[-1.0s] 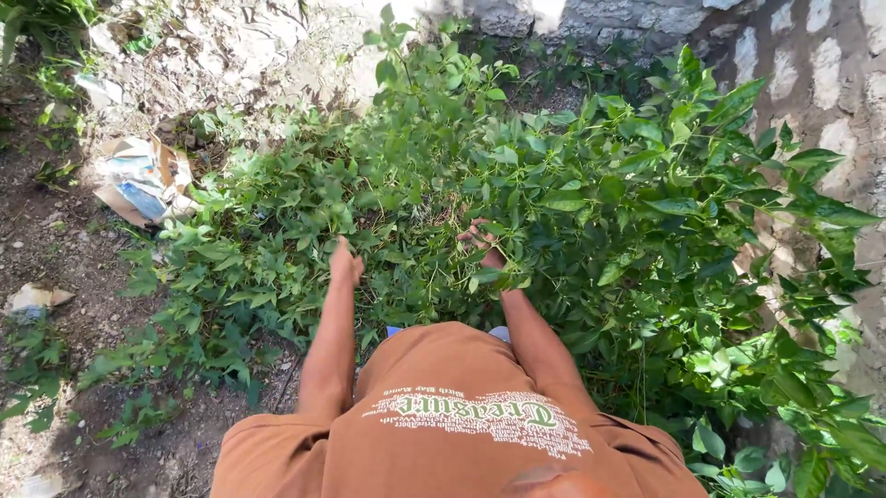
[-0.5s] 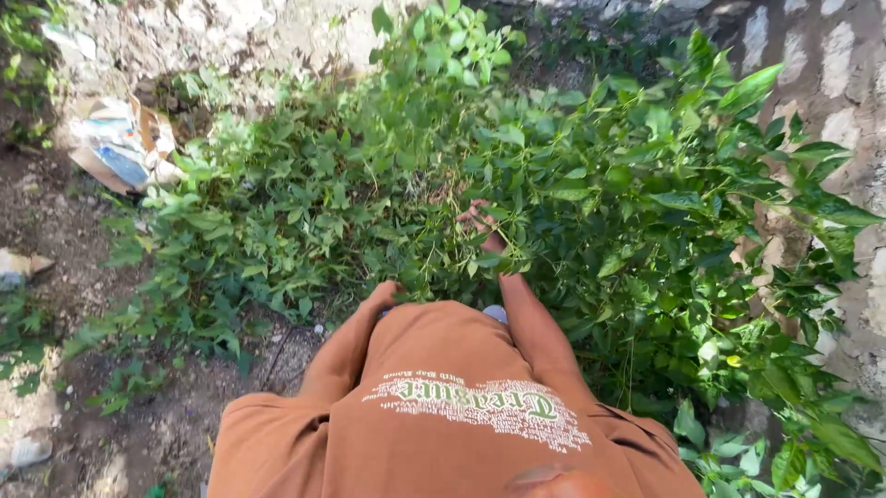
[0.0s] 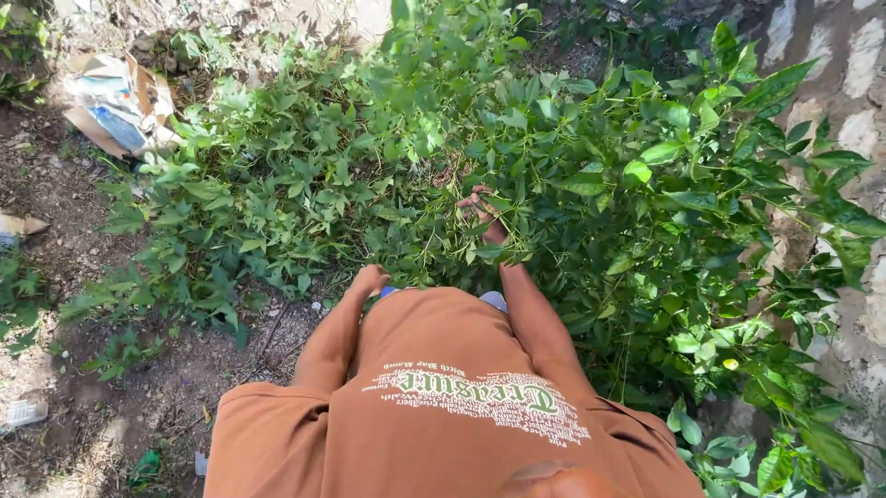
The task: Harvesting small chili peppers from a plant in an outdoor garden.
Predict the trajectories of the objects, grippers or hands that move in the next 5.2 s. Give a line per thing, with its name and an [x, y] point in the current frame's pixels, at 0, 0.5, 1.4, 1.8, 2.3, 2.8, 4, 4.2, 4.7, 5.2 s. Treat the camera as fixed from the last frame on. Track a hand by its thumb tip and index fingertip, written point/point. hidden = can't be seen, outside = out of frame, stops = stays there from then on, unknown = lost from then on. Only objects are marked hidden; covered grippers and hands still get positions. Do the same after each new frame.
leafy chili pepper plant: [485, 145] [491, 141] [499, 142] [509, 133] [492, 164] [489, 165] [540, 186] [539, 204] [580, 153] [597, 181]
left hand: [393, 276]/[388, 273] [401, 270]/[398, 267] [432, 186]/[427, 184] [432, 113]/[435, 100] [375, 139]/[375, 133] [369, 171]/[359, 172] [493, 224]/[481, 226] [493, 223]/[483, 222] [502, 216]/[498, 212] [430, 136]/[430, 142]
right hand: [472, 195]/[474, 189] [473, 194]/[473, 184] [496, 201]/[478, 203] [506, 197]/[485, 199] [491, 214]/[469, 218] [498, 211]/[488, 208] [466, 268]/[468, 256] [399, 247]/[402, 222] [470, 136]/[465, 123] [488, 164]/[491, 153]

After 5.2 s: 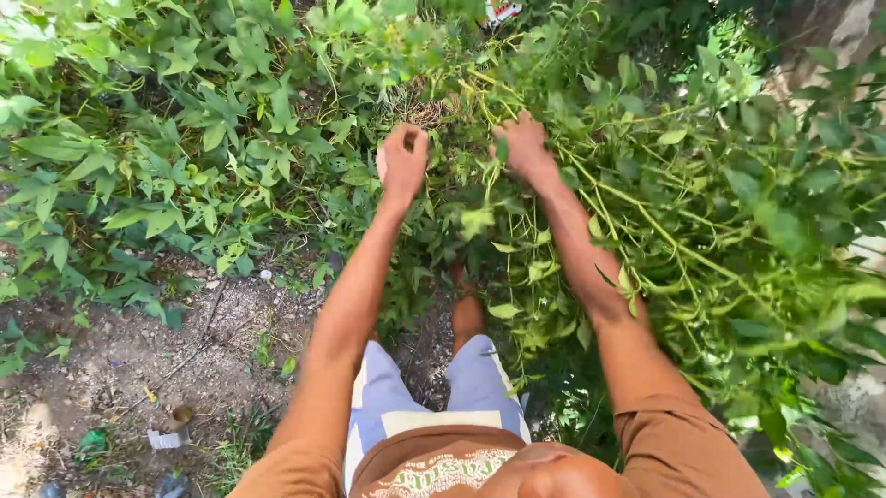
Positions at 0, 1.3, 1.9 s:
leafy chili pepper plant: [616, 180] [592, 197] [594, 207]
left hand: [426, 132]/[425, 137] [372, 55]/[362, 56] [366, 64]/[351, 61]
right hand: [490, 146]/[492, 131] [482, 179]/[488, 158] [482, 185]/[487, 162]

